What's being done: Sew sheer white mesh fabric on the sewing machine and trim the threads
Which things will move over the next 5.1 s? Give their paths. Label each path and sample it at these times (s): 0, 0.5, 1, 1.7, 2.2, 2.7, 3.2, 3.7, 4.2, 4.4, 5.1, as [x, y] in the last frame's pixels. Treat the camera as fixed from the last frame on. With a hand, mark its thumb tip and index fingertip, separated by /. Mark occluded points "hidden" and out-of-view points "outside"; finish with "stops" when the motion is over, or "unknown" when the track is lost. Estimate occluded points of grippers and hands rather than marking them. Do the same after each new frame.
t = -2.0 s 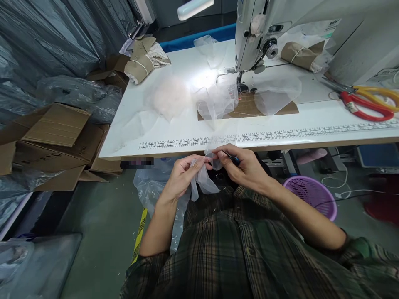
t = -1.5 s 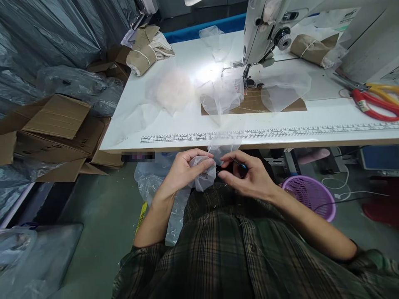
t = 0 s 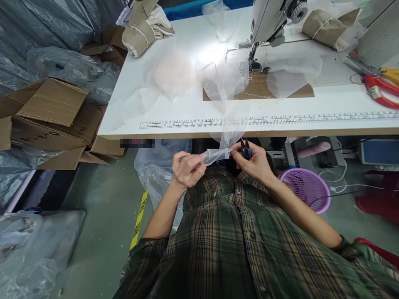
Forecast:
blue-handled thread snips: [246, 149] [241, 153] [240, 165] [218, 160] [224, 163] outside [258, 159] [249, 160] [245, 167] [246, 175] [271, 176]
chain of sewn white mesh pieces: [227, 116] [228, 113] [225, 115] [222, 117] [223, 115] [227, 107] [219, 111] [216, 118] [216, 118] [216, 118] [215, 121]
sheer white mesh piece: hidden hidden hidden hidden hidden hidden [224, 164] [232, 177] [229, 177] [229, 178] [252, 187]
left hand: [199, 161]/[204, 169] [207, 162]/[204, 145] [222, 165]/[217, 166] [212, 160]/[212, 161] [212, 159]/[214, 160] [212, 136]/[208, 144] [227, 186]/[233, 187] [210, 149]/[219, 146] [216, 169]/[223, 152] [212, 163]/[224, 155] [210, 150]/[204, 164]
right hand: [233, 153]/[231, 154] [227, 156]/[225, 158] [228, 169]/[224, 171] [218, 156]/[219, 169] [212, 172]/[216, 171] [365, 48]/[362, 58] [236, 165]/[242, 176] [237, 169]/[230, 167] [233, 172]/[229, 175] [235, 181]/[226, 182] [258, 184]/[254, 188]

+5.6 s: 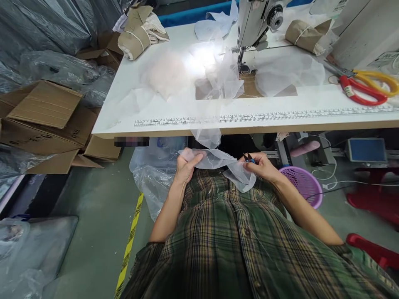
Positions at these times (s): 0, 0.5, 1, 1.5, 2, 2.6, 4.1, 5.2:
blue-handled thread snips: [249, 159] [252, 162] [242, 161] [240, 164] [237, 174] [238, 179] [220, 162] [217, 162]
chain of sewn white mesh pieces: [208, 116] [209, 118] [209, 119] [207, 118] [208, 119] [207, 118] [197, 125] [203, 122]
sheer white mesh piece: [240, 175] [241, 176] [231, 170] [230, 171] [222, 166] [221, 168] [213, 180] [218, 180]
left hand: [204, 156]/[197, 154] [218, 162]/[216, 159] [200, 154]/[195, 165] [200, 159]/[193, 163] [205, 150]/[207, 146] [206, 158]/[204, 157] [212, 196]/[209, 187] [213, 197]/[212, 187]
right hand: [243, 167]/[240, 168] [246, 168]/[240, 170] [235, 165]/[229, 166] [233, 167]/[227, 168] [232, 178]/[225, 180] [233, 183]/[225, 184] [221, 162]/[223, 170] [216, 162]/[225, 171]

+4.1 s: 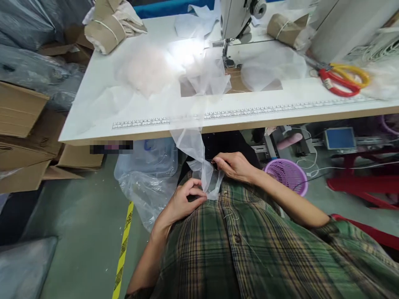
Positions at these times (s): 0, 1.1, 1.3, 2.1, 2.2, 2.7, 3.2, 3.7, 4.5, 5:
blue-handled thread snips: [216, 161] [213, 161] [217, 156] [204, 160] [202, 160] [210, 148] [209, 162] [207, 161] [238, 153] [250, 141]
chain of sewn white mesh pieces: [189, 123] [195, 120] [195, 119] [191, 121] [191, 120] [192, 115] stops
sheer white mesh piece: [210, 180] [215, 181] [214, 180] [200, 189] [199, 191] [197, 186] [203, 178] [204, 178] [216, 158] [225, 144]
left hand: [210, 197]/[206, 188] [211, 198]/[209, 187] [211, 190]/[208, 172] [198, 203]/[201, 173] [196, 205]/[199, 177] [192, 192]/[192, 162] [206, 175]/[208, 147] [207, 175]/[210, 154] [161, 143]/[160, 143] [208, 159]/[207, 150]
right hand: [217, 161]/[220, 169] [212, 161]/[222, 170] [218, 155]/[219, 167] [203, 159]/[208, 172] [199, 159]/[205, 171] [211, 146]/[210, 165] [209, 164]/[217, 175] [208, 162]/[218, 173] [227, 158]/[228, 161] [239, 140]/[241, 148]

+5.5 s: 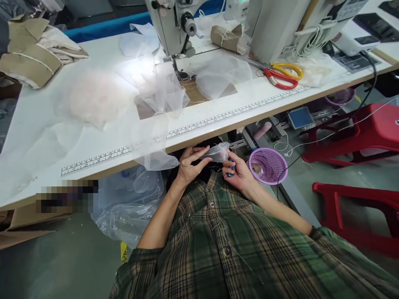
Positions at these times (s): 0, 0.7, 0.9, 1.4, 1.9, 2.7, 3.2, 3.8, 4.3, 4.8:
blue-handled thread snips: [230, 165] [234, 165] [230, 166] [236, 163] [243, 160] [232, 152] [262, 77] [203, 165] [208, 177] [188, 175]
chain of sewn white mesh pieces: [153, 140] [153, 140] [153, 140] [153, 140] [153, 140] [153, 140] [153, 137] [166, 133] [162, 141] [161, 136]
sheer white mesh piece: [216, 153] [221, 148] [212, 157] [227, 166] [209, 170] [209, 165] [218, 79] stops
sheer white mesh piece: hidden hidden hidden hidden hidden hidden hidden [188, 173] [196, 193] [177, 196]
left hand: [211, 161]/[210, 149] [212, 159]/[210, 160] [224, 180]/[220, 178] [221, 165]/[220, 151] [216, 168]/[208, 167] [199, 163]/[197, 154] [161, 181]/[161, 162] [187, 187]/[177, 194] [194, 188]/[189, 194] [173, 192]/[174, 189]
right hand: [224, 150]/[230, 155] [227, 151]/[231, 152] [225, 150]/[227, 154] [226, 153]/[230, 157] [226, 168]/[225, 159] [218, 157]/[220, 160] [240, 79]/[236, 70] [189, 171]/[189, 176] [195, 188]/[203, 192] [186, 171]/[187, 186]

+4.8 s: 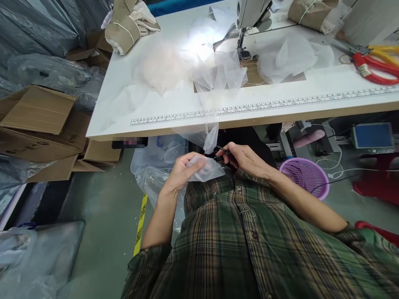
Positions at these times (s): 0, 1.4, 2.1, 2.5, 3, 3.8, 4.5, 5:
blue-handled thread snips: [224, 152] [225, 158] [223, 167] [215, 164] [219, 159] [223, 167] [217, 188] [222, 170]
sheer white mesh piece: [207, 169] [210, 170] [203, 175] [197, 177] [202, 171] [189, 176] [189, 176] [212, 206]
sheer white mesh piece: hidden hidden hidden hidden hidden [145, 182] [193, 176] [208, 195]
left hand: [208, 162]/[206, 162] [214, 159]/[214, 162] [193, 165]/[188, 168] [172, 166]/[170, 168] [173, 152]/[171, 151] [148, 162]/[152, 166] [195, 157]/[199, 162] [209, 196]/[202, 158]
right hand: [225, 146]/[219, 163] [214, 165]/[219, 166] [213, 171]/[216, 173] [207, 168]/[212, 170] [211, 162]/[215, 163] [215, 170]/[207, 167] [207, 192]/[203, 188] [211, 179]/[209, 182]

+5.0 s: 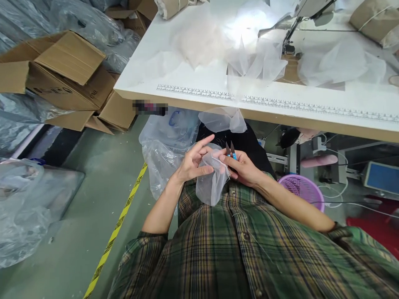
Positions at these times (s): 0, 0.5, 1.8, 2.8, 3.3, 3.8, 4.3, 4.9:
blue-handled thread snips: [231, 153] [230, 150] [222, 153] [225, 145] [226, 146] [247, 139] [245, 133] [243, 147]
chain of sewn white mesh pieces: [234, 94] [234, 94] [234, 94] [234, 94] [234, 94] [234, 94] [238, 87] [238, 85]
sheer white mesh piece: [211, 183] [215, 176] [215, 168] [205, 155] [205, 154] [216, 148] stops
sheer white mesh piece: [213, 169] [218, 166] [218, 160] [203, 152] [203, 152] [216, 147] stops
left hand: [213, 171]/[214, 139] [220, 161]/[219, 161] [222, 157]/[219, 161] [193, 146]/[191, 141] [194, 150]/[188, 139] [203, 123]/[196, 115] [216, 128]/[209, 131] [222, 131]/[227, 132]
right hand: [219, 156]/[214, 161] [222, 153]/[222, 157] [222, 153]/[228, 165] [216, 146]/[219, 151] [217, 145]/[218, 150] [232, 140]/[238, 136] [235, 132]/[234, 130] [230, 147]/[230, 156]

